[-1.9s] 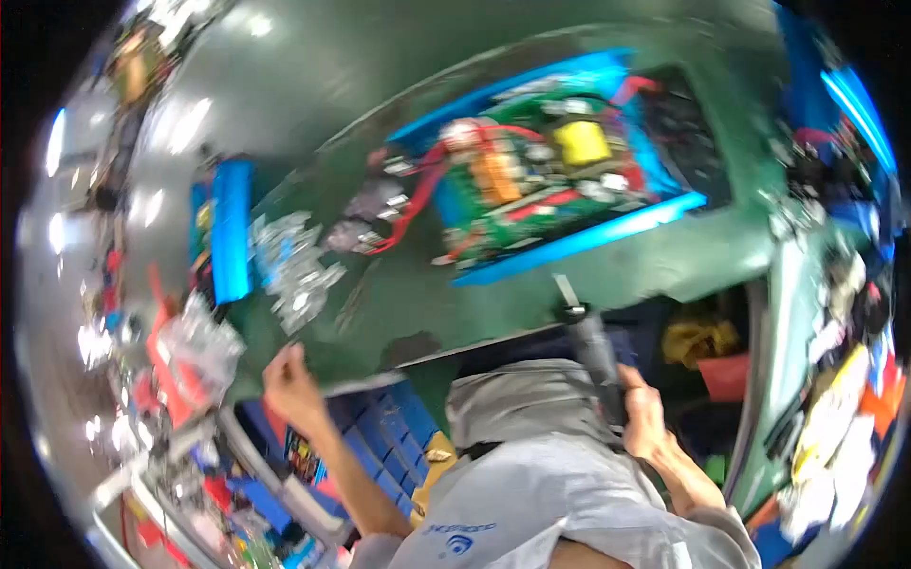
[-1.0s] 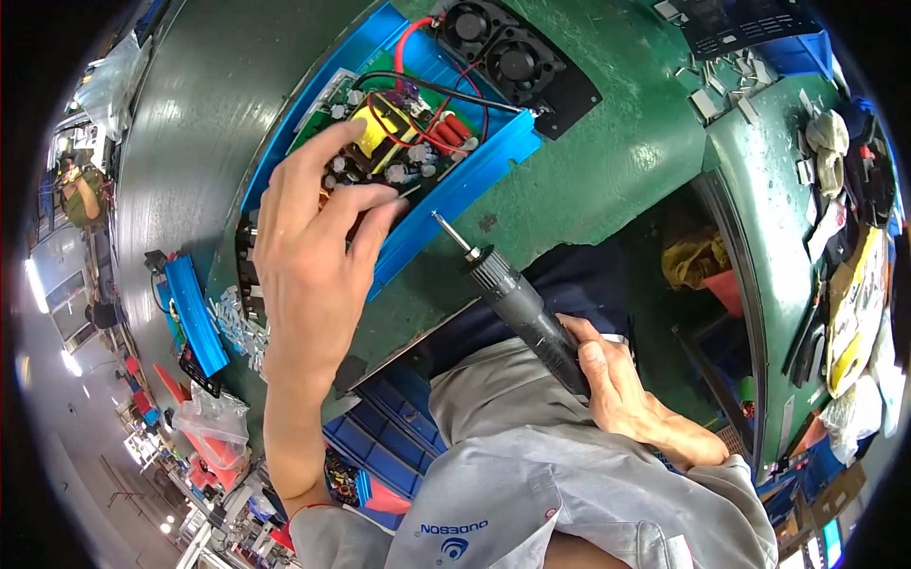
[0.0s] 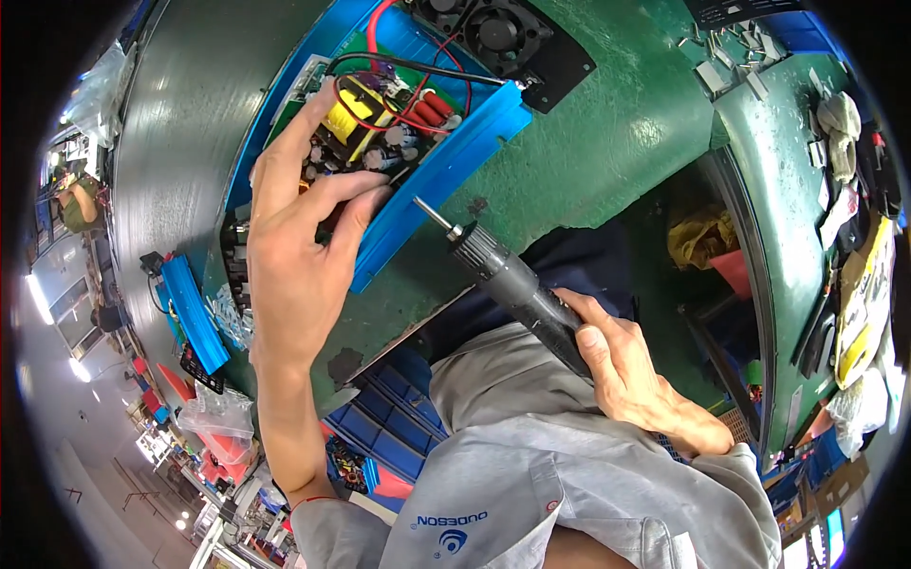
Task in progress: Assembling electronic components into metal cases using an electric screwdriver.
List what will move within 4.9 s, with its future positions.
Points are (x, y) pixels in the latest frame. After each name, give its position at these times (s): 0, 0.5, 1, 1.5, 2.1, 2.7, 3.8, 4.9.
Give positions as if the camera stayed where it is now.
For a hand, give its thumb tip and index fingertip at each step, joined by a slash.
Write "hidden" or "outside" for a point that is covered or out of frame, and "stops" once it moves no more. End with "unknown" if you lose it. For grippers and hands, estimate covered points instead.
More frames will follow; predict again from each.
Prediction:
black electric screwdriver: (520, 292) (543, 308) (577, 287) (585, 266) (534, 302) (502, 338) (510, 328) (511, 328)
blue metal case with circuit board: (377, 135) (379, 140) (377, 141) (359, 151) (359, 151) (359, 151) (341, 152) (315, 158)
small silver metal clip: hidden hidden hidden (254, 377) (270, 329) (326, 210) hidden hidden
left hand: (362, 193)/(365, 174) (384, 225)/(396, 203) (422, 226)/(414, 175) (261, 374)/(252, 371) (227, 359)/(223, 343) (320, 231)/(303, 206) (353, 274)/(373, 239) (399, 263)/(382, 225)
right hand: (577, 330)/(553, 296) (612, 299)/(556, 339) (639, 282)/(570, 321) (648, 281)/(597, 273) (586, 322)/(562, 303) (547, 343)/(518, 314) (575, 316)/(514, 362) (583, 343)/(536, 355)

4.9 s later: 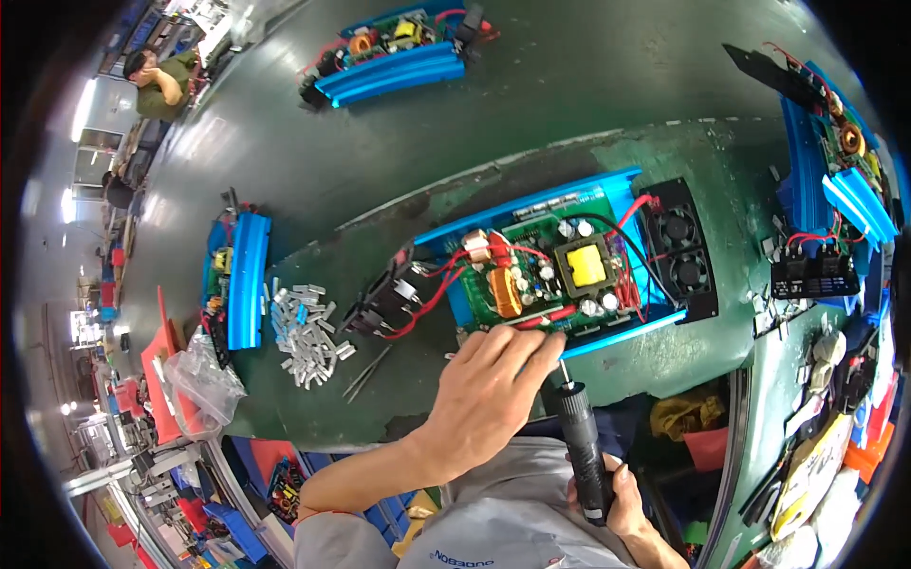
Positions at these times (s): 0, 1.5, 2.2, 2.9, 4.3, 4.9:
black electric screwdriver: (582, 444) (654, 415) (734, 323) (730, 285) stops
blue metal case with circuit board: (552, 273) (317, 121) stops
blue metal case with circuit board: (391, 60) (362, 100) (534, 299) (512, 296) (525, 286) (525, 286)
metal tweezers: (367, 373) (367, 373) (367, 373) (367, 373) (374, 356) (329, 387)
left hand: (541, 372)/(552, 342) (327, 122)/(338, 142) (503, 242)/(489, 231) (463, 384)/(452, 357) (369, 381)/(356, 366) (336, 393)/(329, 377)
right hand: (622, 466)/(568, 468) (666, 450)/(641, 441) (721, 377)/(749, 342) (584, 329)/(577, 298) (686, 339)/(690, 316) (396, 351)/(363, 345)

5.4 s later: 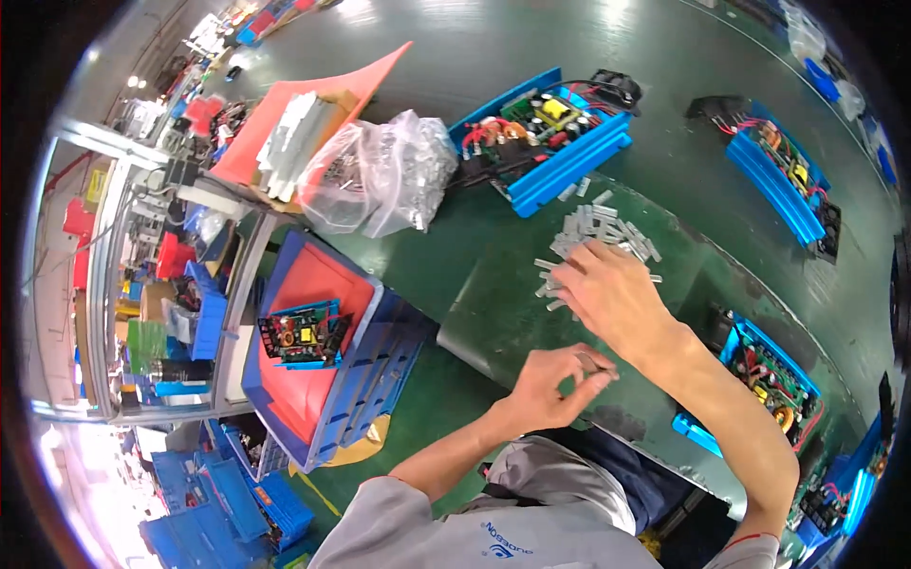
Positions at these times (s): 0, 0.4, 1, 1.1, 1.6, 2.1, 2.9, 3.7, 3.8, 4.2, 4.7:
black electric screwdriver: (795, 484) (795, 484) (795, 484) (795, 484) (795, 484) (790, 488) (652, 492) (645, 513) (649, 521) stops
metal tweezers: (595, 373) (610, 361) (665, 385) (657, 390) (690, 441) (695, 407) (719, 390) (698, 421) (695, 426) (687, 442) (683, 442)
small silver metal clip: hidden (587, 273) (687, 436) (695, 453) (714, 489) (731, 445) hidden hidden hidden (733, 451) (734, 450)
left hand: (599, 379)/(584, 385) (615, 377)/(614, 368) (670, 404)/(676, 386) (663, 413)/(670, 392) (705, 462)/(710, 441) (713, 428)/(718, 421) (728, 418)/(736, 402) (715, 433)/(725, 433) (713, 436)/(727, 435) stops
right hand: (568, 292)/(566, 282) (603, 284)/(596, 275) (700, 451)/(706, 444) (699, 460)/(701, 456) (710, 495)/(720, 486) (767, 516)/(787, 515) (620, 526)/(659, 505) (665, 532)/(618, 509) (667, 533)/(618, 514) (664, 539)/(614, 520) (669, 542)/(611, 521)

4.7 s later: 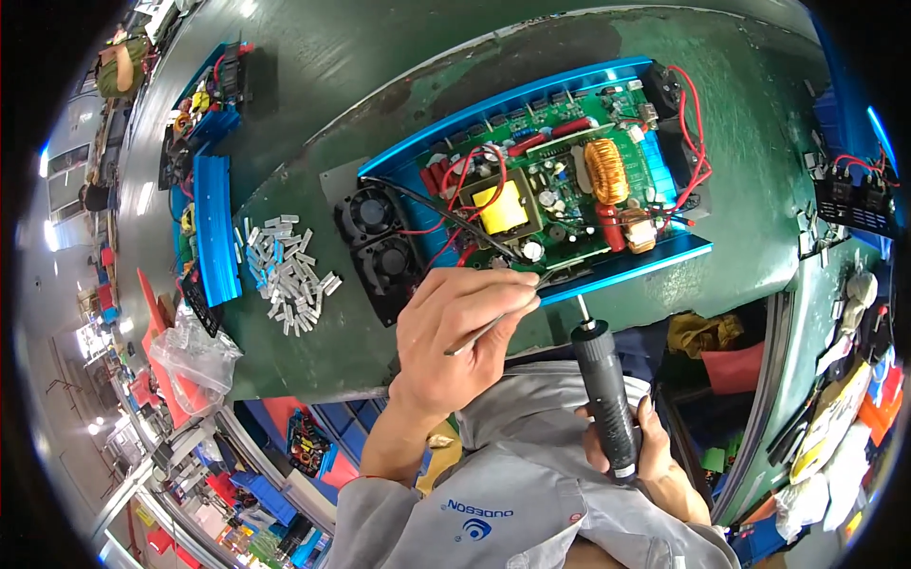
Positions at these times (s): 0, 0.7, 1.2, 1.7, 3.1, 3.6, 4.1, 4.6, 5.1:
black electric screwdriver: (605, 395) (608, 392) (609, 390) (617, 379) (602, 380) (600, 393) (596, 388) (601, 389) (603, 393)
blue metal case with circuit board: (208, 230) (208, 230) (201, 219) (138, 316) hidden (299, 450) stops
metal tweezers: (487, 327) (253, 227) (200, 202) (117, 319) hidden (450, 377) (463, 369) (543, 359) (553, 360)
left hand: (522, 298)/(518, 289) (284, 260)/(309, 238) (212, 208)/(192, 217) (132, 324)/(117, 326) (282, 438)/(278, 439) (485, 345)/(449, 318) (478, 331)/(461, 318) (536, 331)/(537, 285) (519, 330)/(536, 286)
right hand: (652, 394)/(568, 411) (636, 404)/(588, 397) (633, 396)/(608, 433) (645, 370)/(599, 372) (633, 399)/(595, 386) (613, 427)/(588, 402) (598, 432)/(578, 412) (644, 426)/(588, 411) (643, 424)/(586, 412)

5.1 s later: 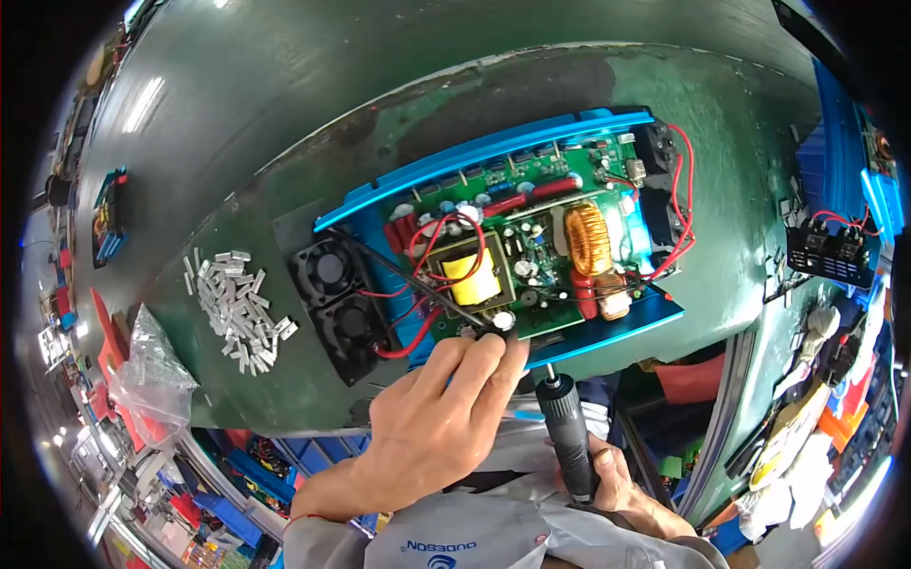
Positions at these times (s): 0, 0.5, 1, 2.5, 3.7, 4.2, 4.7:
black electric screwdriver: (567, 434) (589, 418) (745, 274) (752, 243) (540, 413) (527, 407) (546, 433)
blue metal case with circuit board: (501, 249) (511, 231) stops
metal tweezers: (521, 415) (544, 382) (246, 379) (424, 385) (383, 347) (368, 340) (411, 367)
small silver metal clip: hidden hidden (250, 356) (529, 384) (458, 317) (471, 327) (485, 337)
left hand: (486, 382)/(505, 343) (512, 365)/(523, 335) (249, 369)/(238, 362) (440, 396)/(436, 364) (410, 336)/(393, 320) (401, 329)/(378, 308) (434, 348)/(426, 351)
right hand: (605, 458)/(547, 441) (630, 426)/(574, 415) (737, 319)/(739, 297) (544, 376)/(540, 356) (528, 459)/(539, 420) (531, 446)/(527, 411) (584, 417)/(512, 442)

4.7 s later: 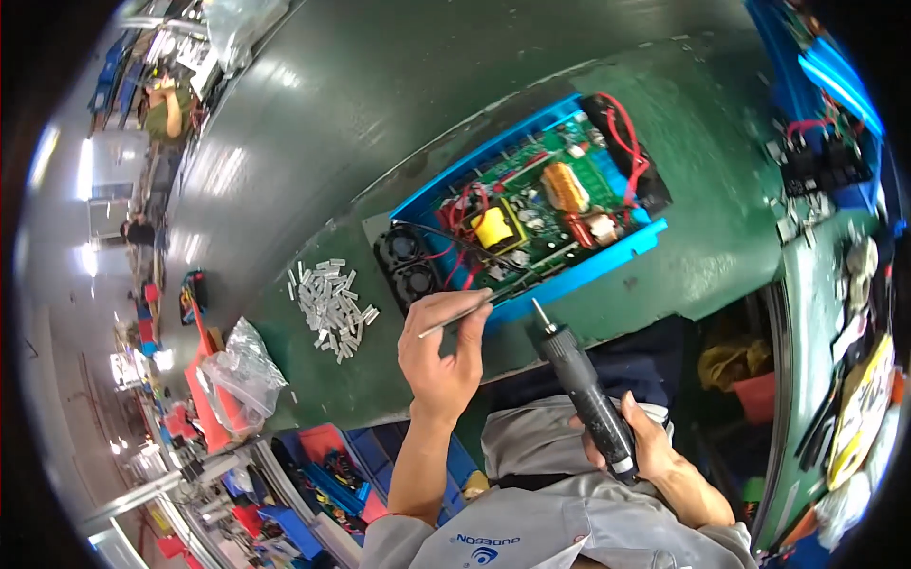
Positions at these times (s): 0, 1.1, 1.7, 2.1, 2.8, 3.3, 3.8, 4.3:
black electric screwdriver: (589, 398) (592, 399) (596, 400) (655, 396) (755, 204) (737, 163) stops
blue metal case with circuit board: (527, 213) (527, 213) (526, 213) (546, 213) (582, 204) (535, 196) stops
metal tweezers: (458, 314) (524, 343) (519, 353) (543, 120) hidden hidden (338, 365) (482, 371)
small silver metal clip: hidden hidden hidden hidden hidden hidden (345, 345) (396, 338)
left hand: (477, 304)/(468, 298) (510, 330)/(511, 288) (507, 326)/(509, 295) (525, 124)/(486, 136) (500, 241)/(541, 276) (475, 287)/(543, 291) (341, 359)/(334, 353) (469, 353)/(452, 350)
right hand: (630, 389)/(567, 425) (643, 416)/(588, 423) (634, 404)/(573, 424) (685, 422)/(638, 400) (768, 270)/(781, 231) (685, 284)/(681, 256) (637, 279)/(628, 250) (581, 327)/(570, 296)

